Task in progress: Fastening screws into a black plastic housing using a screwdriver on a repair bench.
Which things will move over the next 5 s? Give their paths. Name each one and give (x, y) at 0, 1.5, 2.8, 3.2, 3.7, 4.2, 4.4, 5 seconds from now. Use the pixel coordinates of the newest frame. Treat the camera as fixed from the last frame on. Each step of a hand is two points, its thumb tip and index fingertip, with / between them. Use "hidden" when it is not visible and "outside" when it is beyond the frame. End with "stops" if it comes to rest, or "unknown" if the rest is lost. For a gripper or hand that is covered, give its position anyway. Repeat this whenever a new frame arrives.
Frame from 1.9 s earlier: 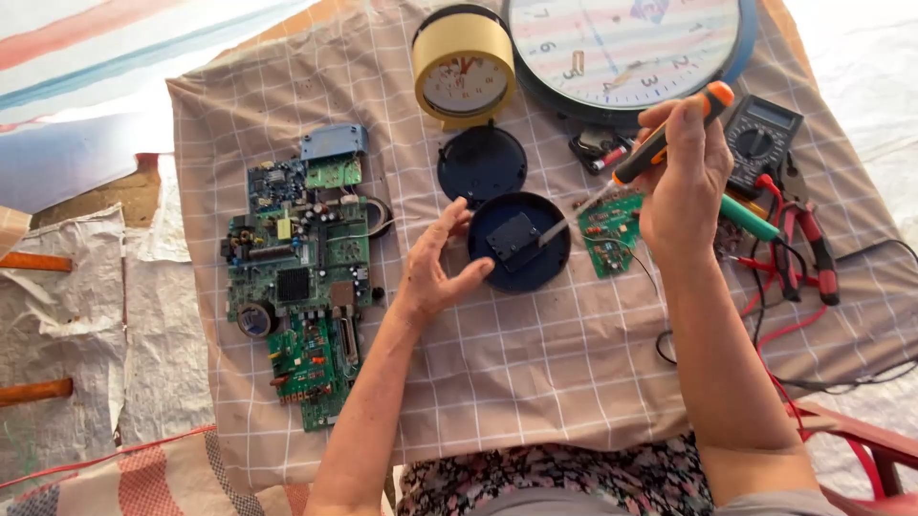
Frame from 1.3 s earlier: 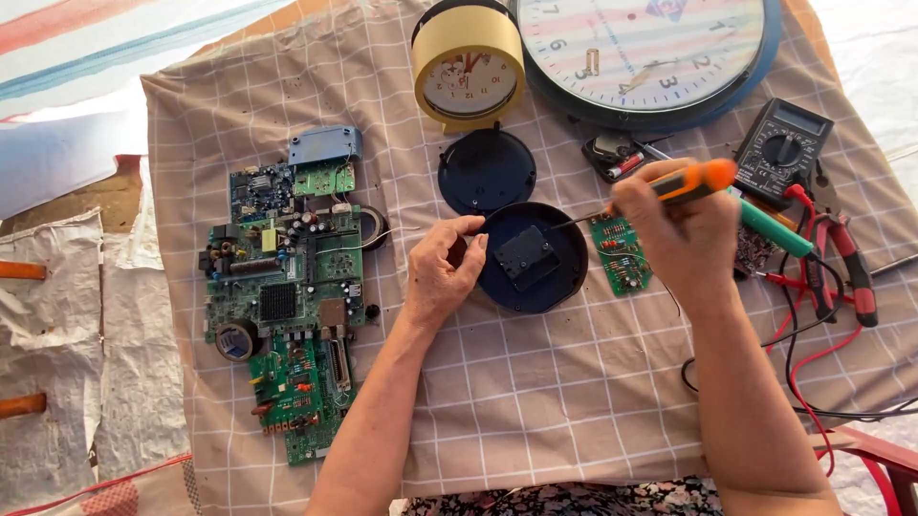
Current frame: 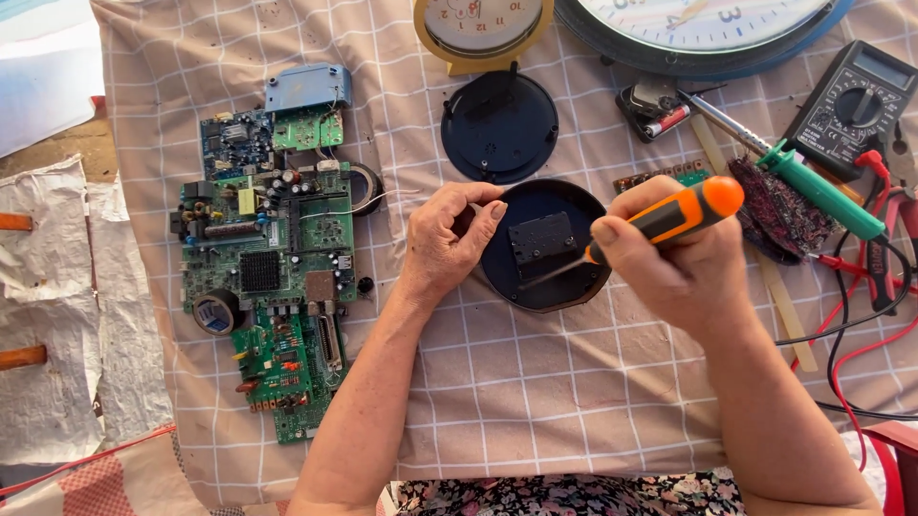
orange and black screwdriver: (631, 236) (694, 198) (711, 159) (785, 180) (754, 204) (672, 229) (679, 226) (577, 178)
round black back cover with white sticker: (499, 126) (499, 126) (499, 126) (493, 147) (452, 156) (476, 185) (478, 188) (506, 204)
round black clock housing: (545, 245) (555, 241) (547, 274) stops
left hand: (499, 202)/(501, 191) (497, 213)/(503, 195) (479, 191)/(474, 147) (483, 192)/(483, 180) (390, 185)/(392, 176) (418, 194)/(421, 180) (419, 199)/(424, 183) (462, 220)/(465, 199)
right hand: (598, 219)/(604, 229) (693, 158)/(682, 181) (712, 118)/(697, 142) (829, 94)/(767, 131) (739, 106)/(726, 135) (642, 146)/(645, 158) (646, 140)/(645, 155) (552, 238)/(552, 219)

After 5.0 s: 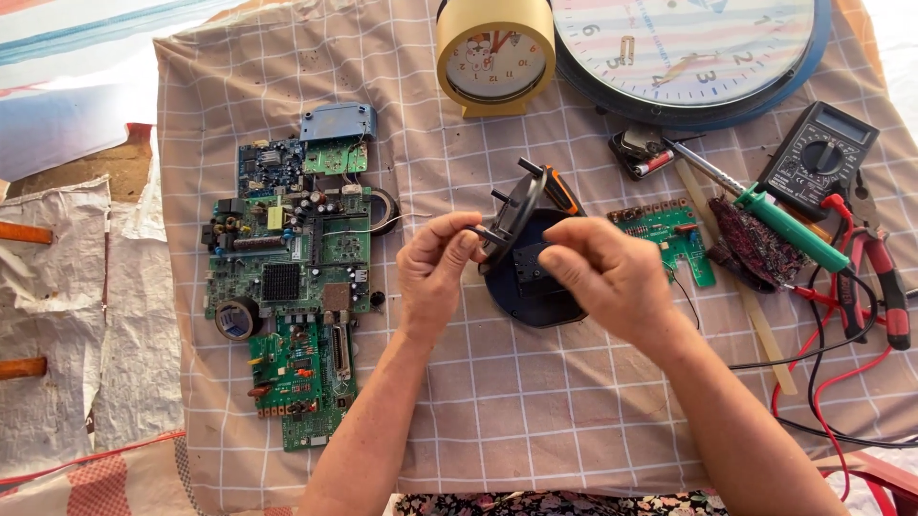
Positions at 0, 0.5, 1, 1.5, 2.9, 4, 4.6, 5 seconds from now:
round black back cover with white sticker: (512, 221) (515, 219) (506, 211) (476, 203) (476, 215) (481, 223) (480, 223) (470, 216)
left hand: (473, 235)/(476, 218) (510, 250)/(510, 225) (425, 217)/(463, 188) (466, 222)/(459, 219) (489, 243)/(491, 228) (502, 253)/(505, 233) (497, 252)/(504, 235) (470, 252)/(472, 239)
right hand: (551, 252)/(551, 237) (539, 249)/(536, 244) (557, 235)/(547, 229) (542, 240)/(549, 209) (556, 230)/(554, 228) (564, 228)/(571, 228) (558, 229)/(570, 218) (568, 225)/(575, 211)

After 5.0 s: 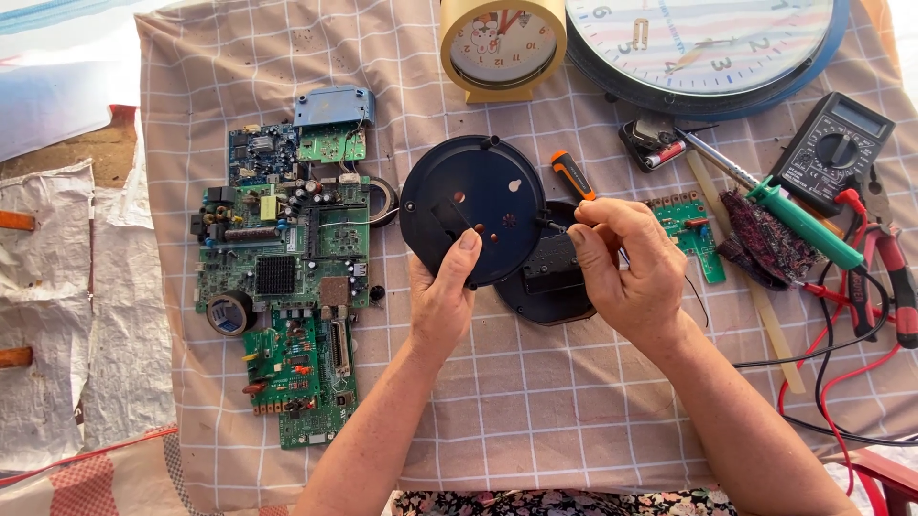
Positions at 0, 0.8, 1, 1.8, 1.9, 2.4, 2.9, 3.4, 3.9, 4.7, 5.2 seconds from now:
round black back cover with white sticker: (472, 211) (485, 220) (496, 226) (566, 238) (544, 220) (611, 230) (574, 253) (546, 257) (546, 262) (547, 255) (549, 254)
round black clock housing: (551, 278) (551, 278) (551, 278) (551, 278) (551, 278) (551, 278) (551, 278) (551, 278) (519, 260) (543, 259) (543, 257)
left hand: (471, 247)/(474, 234) (456, 222)/(463, 229) (461, 230)/(468, 236) (506, 252)/(512, 236) (489, 245)/(485, 225) (462, 241)/(489, 249) (455, 207)/(471, 211) (485, 216)/(492, 222) (499, 225)/(497, 227) (502, 228)/(500, 218) (507, 233)/(498, 219)
right hand: (576, 221)/(584, 207) (558, 240)/(556, 217) (564, 238)/(556, 231) (638, 227)/(646, 207) (619, 232)/(653, 198) (650, 180)/(640, 150) (597, 195)/(591, 182) (575, 208)/(575, 188) (568, 208)/(572, 192) (571, 202)/(573, 190) (582, 196)/(585, 188)

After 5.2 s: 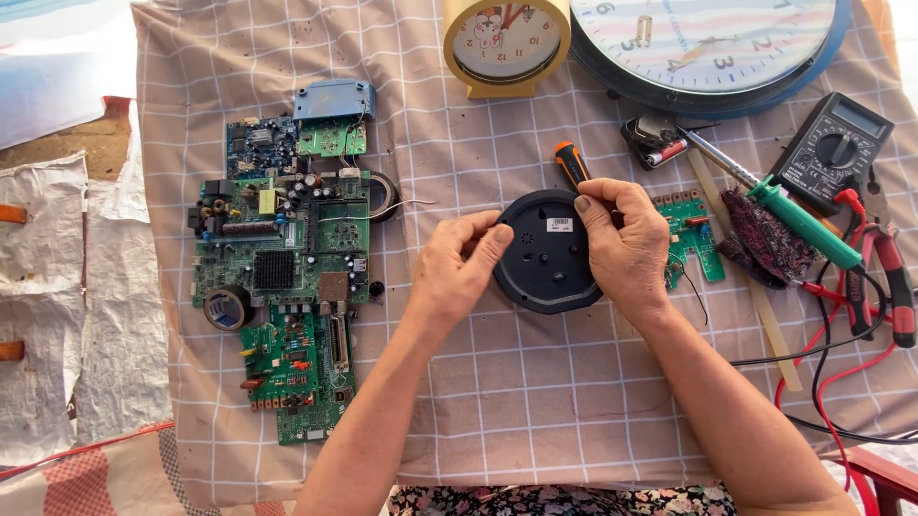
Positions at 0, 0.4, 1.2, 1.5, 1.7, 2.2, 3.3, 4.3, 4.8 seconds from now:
round black back cover with white sticker: (548, 251) (555, 236) (545, 222) (542, 226) (544, 237) (532, 268) (540, 269) (542, 264) (521, 246)
round black clock housing: (545, 254) (558, 245) (527, 227) (528, 229) (524, 234) (507, 263) (510, 266) (511, 274) (519, 248)
left hand: (507, 230)/(497, 216) (515, 239)/(507, 190) (493, 229)/(489, 179) (516, 251)/(491, 182) (451, 215)/(491, 193) (454, 244)/(501, 181) (475, 241)/(523, 198) (479, 243)/(519, 192) (439, 204)/(486, 213)
right hand: (582, 194)/(584, 185) (593, 186)/(600, 179) (501, 288)/(527, 201) (494, 294)/(527, 206) (491, 304)/(534, 204) (486, 345)/(525, 234) (488, 348)/(518, 239) (487, 340)/(506, 251) (544, 221)/(543, 185)

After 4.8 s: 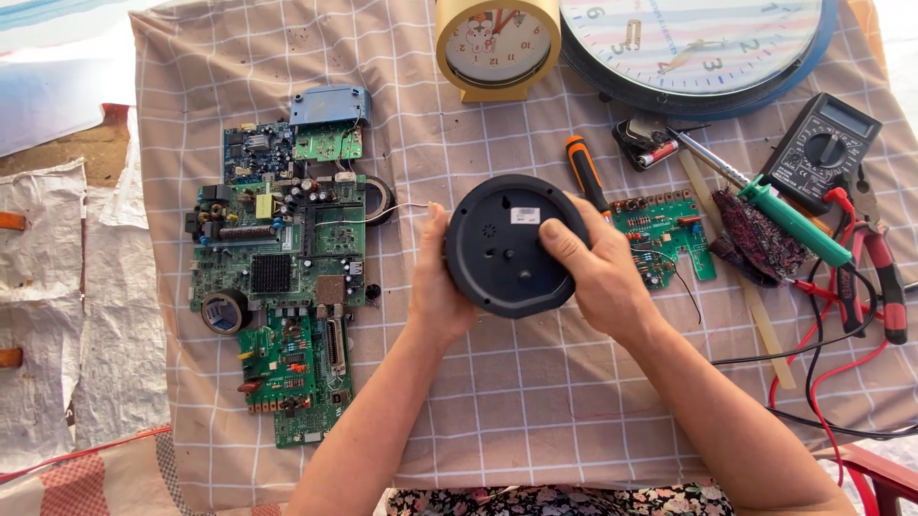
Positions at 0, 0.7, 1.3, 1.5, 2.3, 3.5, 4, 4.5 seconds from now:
orange and black screwdriver: (597, 201) (597, 201) (597, 201) (597, 201) (597, 201) (597, 201) (604, 202) (728, 156)
round black back cover with white sticker: (516, 245) (542, 251) (520, 224) (520, 240) (525, 250) (557, 232) (552, 243) (552, 243)
round black clock housing: (514, 247) (541, 238) (520, 225) (520, 232) (525, 245) (556, 235) (552, 246) (552, 246)
left hand: (435, 204)/(482, 213) (525, 243)/(498, 208) (491, 223)/(479, 207) (481, 221)/(477, 204) (485, 226)/(488, 212) (537, 317)/(486, 179) (547, 317)/(495, 184) (538, 333)/(496, 187)
right hand: (539, 220)/(537, 185) (565, 206)/(568, 190) (535, 231)/(556, 168) (522, 268)/(544, 171) (547, 232)/(552, 181) (589, 190)/(593, 184) (595, 224)/(612, 193) (708, 172)/(730, 162)

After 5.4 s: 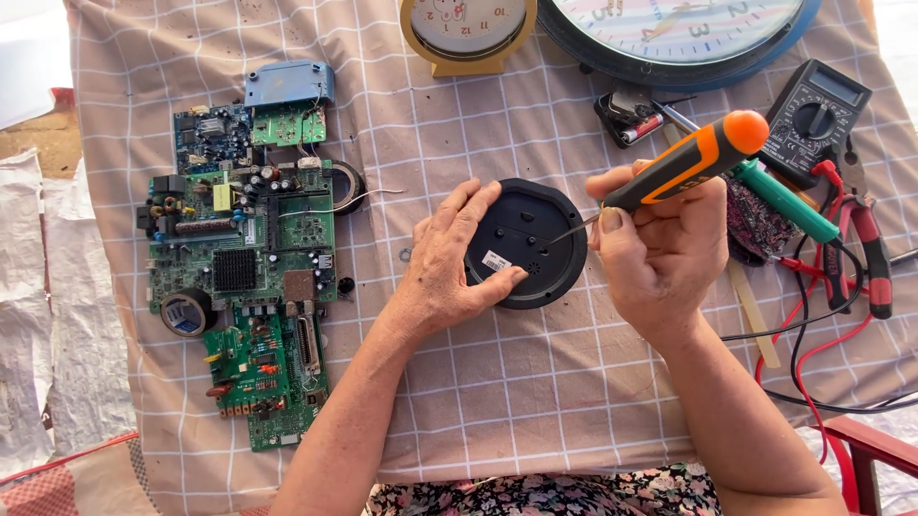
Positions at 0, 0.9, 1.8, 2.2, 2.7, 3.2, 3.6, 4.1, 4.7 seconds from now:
orange and black screwdriver: (643, 189) (678, 172) (641, 177) (650, 186) (654, 198) (649, 186) (659, 209) (707, 247) (648, 208)
round black back cover with white sticker: (525, 242) (525, 242) (525, 242) (525, 242) (525, 242) (525, 242) (525, 242) (526, 260) (532, 279)
round black clock housing: (525, 245) (525, 245) (525, 245) (525, 245) (525, 245) (525, 245) (525, 245) (526, 262) (532, 279)
left hand: (517, 277)/(495, 188) (508, 264)/(505, 200) (508, 264)/(505, 200) (512, 267)/(510, 205) (512, 270)/(513, 205) (513, 269)/(512, 206) (514, 271)/(494, 188) (515, 273)/(502, 202) (516, 287)/(515, 216)
right hand: (612, 212)/(644, 193) (656, 189)/(730, 111) (623, 199)/(653, 179) (618, 197)/(674, 184) (615, 194)/(666, 178) (629, 202)/(658, 164) (622, 205)/(681, 193) (704, 255)/(727, 296) (646, 212)/(685, 181)

